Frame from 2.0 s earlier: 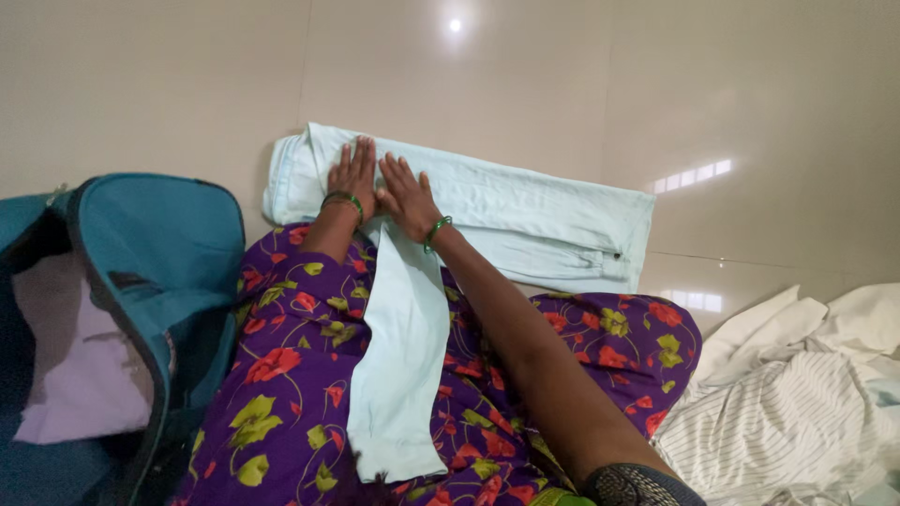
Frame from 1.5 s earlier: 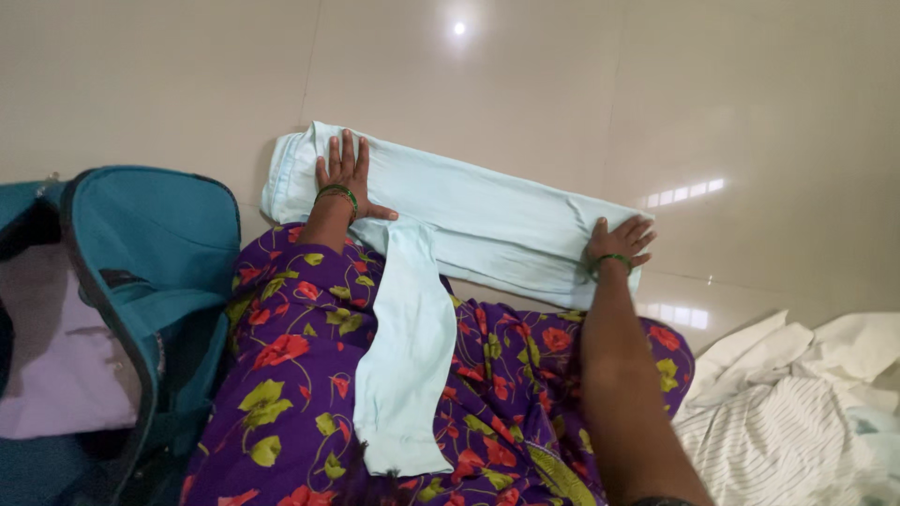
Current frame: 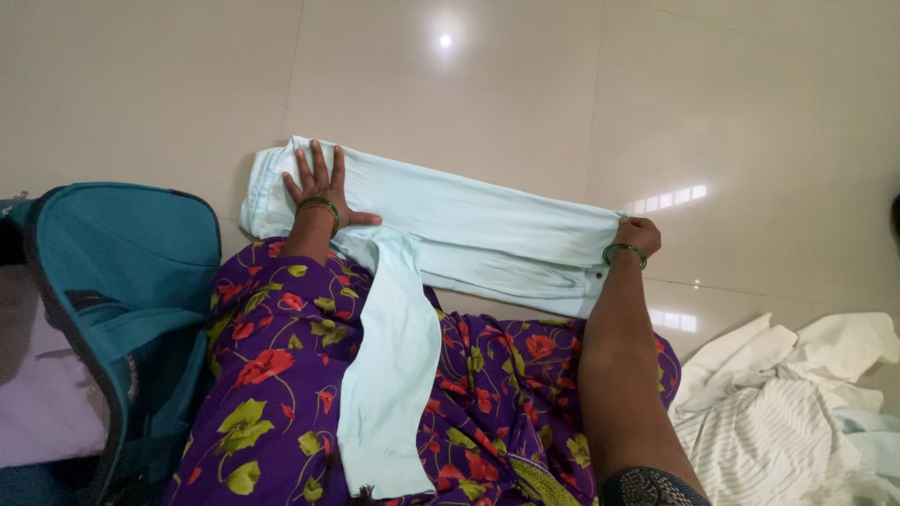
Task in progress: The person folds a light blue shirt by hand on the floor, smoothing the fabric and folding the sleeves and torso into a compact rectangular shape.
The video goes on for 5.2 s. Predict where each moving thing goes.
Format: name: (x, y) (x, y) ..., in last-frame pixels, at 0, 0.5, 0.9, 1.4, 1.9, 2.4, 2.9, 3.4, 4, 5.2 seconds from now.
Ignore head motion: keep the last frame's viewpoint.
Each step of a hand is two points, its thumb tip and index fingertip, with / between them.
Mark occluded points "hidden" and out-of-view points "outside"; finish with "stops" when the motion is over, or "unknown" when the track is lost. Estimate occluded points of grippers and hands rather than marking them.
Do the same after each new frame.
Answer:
left hand: (381, 225)/(336, 146) (392, 173)/(373, 132) (413, 187)/(397, 144) (347, 154)/(316, 110) (385, 205)/(354, 144) (359, 203)/(320, 127) (344, 201)/(323, 123) (351, 210)/(315, 128) (444, 198)/(441, 158) (333, 210)/(363, 196)
right hand: (625, 217)/(627, 220) (511, 185)/(531, 159) (517, 202)/(550, 175) (553, 205)/(595, 190) (555, 203)/(597, 188) (581, 199)/(626, 200) (342, 185)/(351, 146) (577, 205)/(611, 190) (509, 195)/(545, 170) (380, 422)/(351, 380)

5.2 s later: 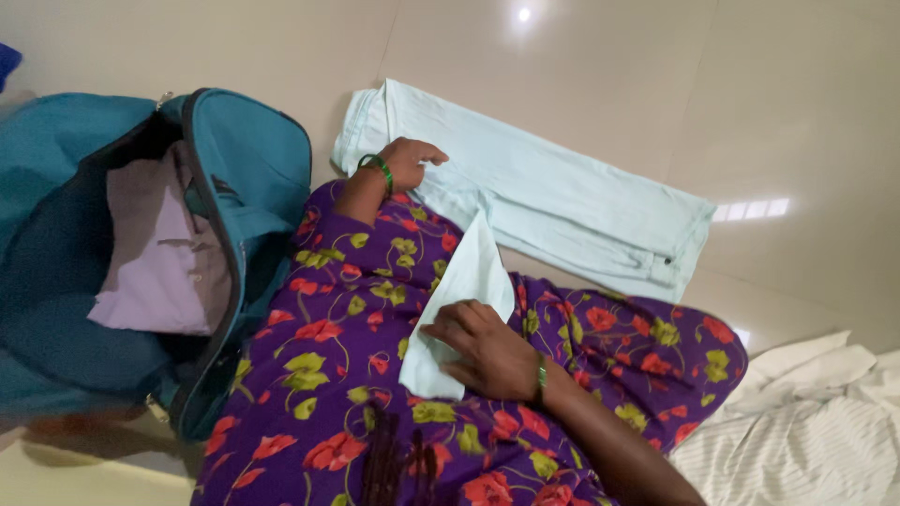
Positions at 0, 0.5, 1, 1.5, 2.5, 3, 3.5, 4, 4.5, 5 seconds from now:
light blue shirt: (517, 194) (518, 202) (526, 203) (542, 200) (526, 198) (522, 201) (519, 197) stops
left hand: (414, 165)/(445, 156) (414, 181)/(445, 168) (429, 190)/(459, 171) (432, 145)/(429, 145) (420, 127)/(420, 93) (421, 135)/(422, 119) (417, 121)/(428, 109) (414, 116)/(425, 99) (487, 212)/(483, 146) (489, 184)/(468, 122)
right hand: (445, 373)/(423, 329) (444, 357)/(433, 343) (455, 382)/(440, 362) (734, 217)/(732, 198) (695, 223)/(693, 228) (682, 239)/(680, 243) (692, 244)/(689, 241) (683, 248)/(682, 249) (691, 219)/(696, 225) (703, 232)/(717, 229)

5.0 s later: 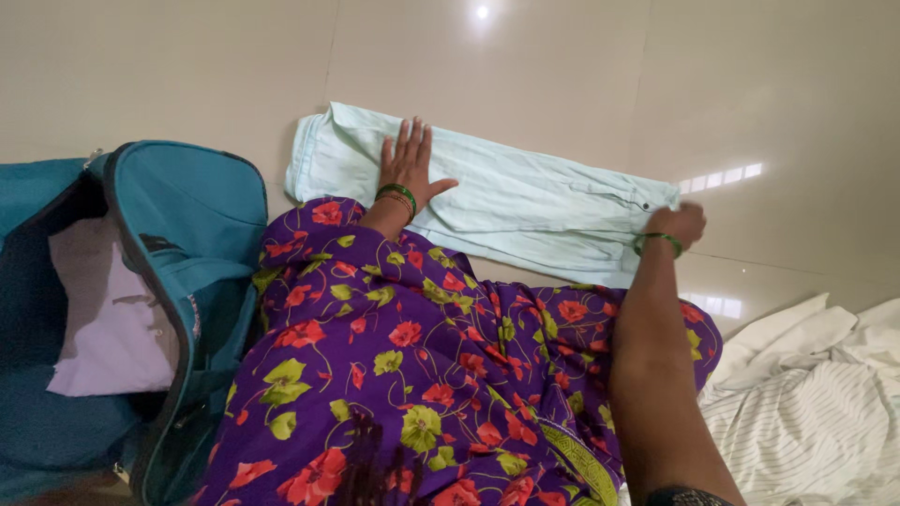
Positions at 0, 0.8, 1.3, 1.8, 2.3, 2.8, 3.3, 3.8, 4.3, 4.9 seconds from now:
left hand: (456, 183)/(426, 124) (447, 177)/(410, 124) (455, 207)/(426, 139) (463, 213)/(413, 145) (463, 213)/(414, 144) (457, 202)/(412, 146) (453, 199)/(417, 137) (467, 198)/(443, 143) (473, 221)/(475, 201) (460, 216)/(466, 211)
right hand: (672, 207)/(685, 202) (505, 203)/(527, 169) (505, 199)/(527, 165) (508, 177)/(519, 159) (440, 128)/(439, 127) (447, 120)/(443, 118) (522, 191)/(545, 159) (665, 201)/(672, 197) (652, 218)/(658, 231) (662, 222)/(666, 234)

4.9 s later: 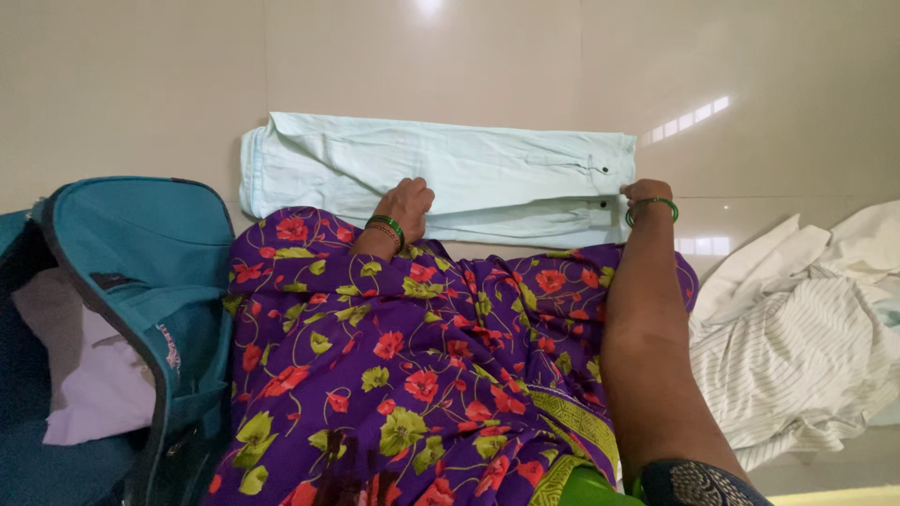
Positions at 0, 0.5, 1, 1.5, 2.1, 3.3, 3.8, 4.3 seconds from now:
left hand: (419, 214)/(424, 207) (455, 201)/(452, 185) (358, 144)/(330, 109) (464, 211)/(455, 157) (401, 155)/(373, 111) (415, 185)/(386, 122) (484, 178)/(476, 139) (412, 187)/(383, 119)
right hand: (618, 186)/(624, 197) (548, 155)/(568, 139) (505, 185)/(539, 147) (506, 186)/(540, 148) (502, 172)/(536, 134) (524, 153)/(561, 122) (485, 168)/(512, 132) (484, 169)/(510, 134)

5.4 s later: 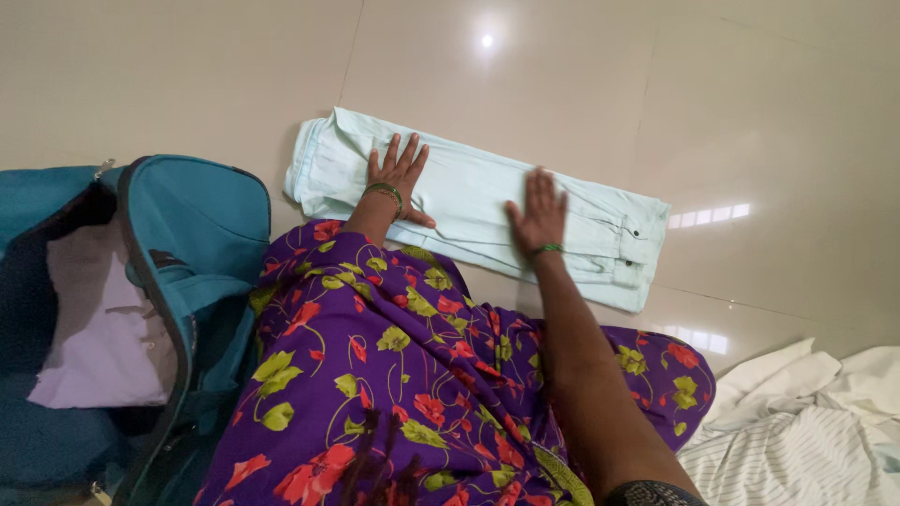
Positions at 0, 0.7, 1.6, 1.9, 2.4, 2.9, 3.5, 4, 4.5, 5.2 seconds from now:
left hand: (431, 234)/(426, 147) (431, 232)/(426, 146) (493, 194)/(489, 158) (424, 154)/(404, 115) (466, 187)/(467, 152) (430, 154)/(394, 112) (466, 219)/(460, 175) (482, 212)/(487, 168) (398, 229)/(400, 165) (416, 195)/(386, 135)
right hand: (507, 202)/(532, 172) (585, 211)/(624, 196) (547, 223)/(581, 198) (544, 228)/(578, 202) (476, 197)/(496, 164) (585, 212)/(623, 198) (517, 232)/(557, 208) (485, 221)/(511, 190) (537, 239)/(577, 213) (663, 242)/(691, 270)

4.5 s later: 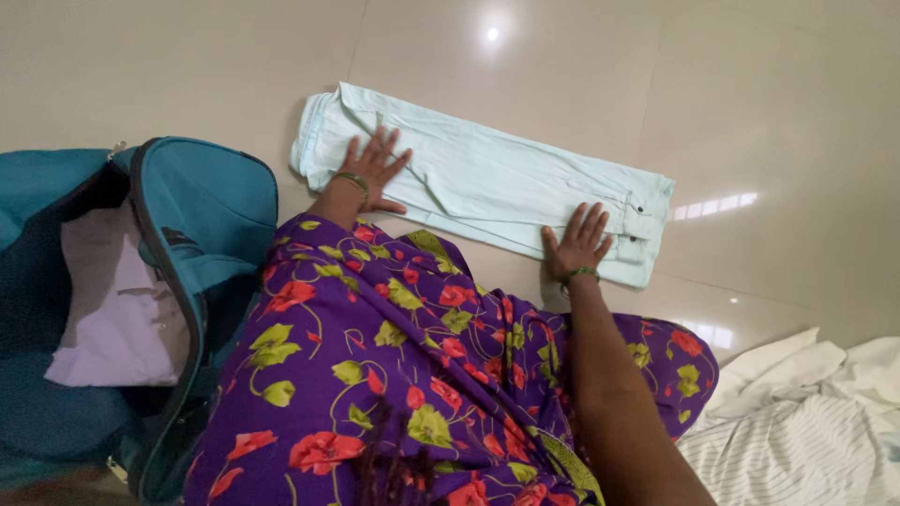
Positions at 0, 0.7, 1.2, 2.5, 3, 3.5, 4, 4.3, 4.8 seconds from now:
light blue shirt: (482, 183) (497, 188) (496, 183) (429, 164) (426, 165) (422, 171) stops
left hand: (407, 214)/(410, 150) (425, 181)/(397, 119) (435, 170)/(406, 118) (478, 179)/(479, 158) (458, 180)/(434, 141) (499, 174)/(493, 136) (496, 177)/(483, 133) stops
right hand: (544, 228)/(585, 204) (669, 235)/(696, 263) (622, 230)/(635, 245) (573, 204)/(585, 195) (524, 181)/(547, 154) (517, 182)/(544, 154) (521, 182)/(554, 156) (527, 187)/(559, 163) (508, 207)/(542, 177)

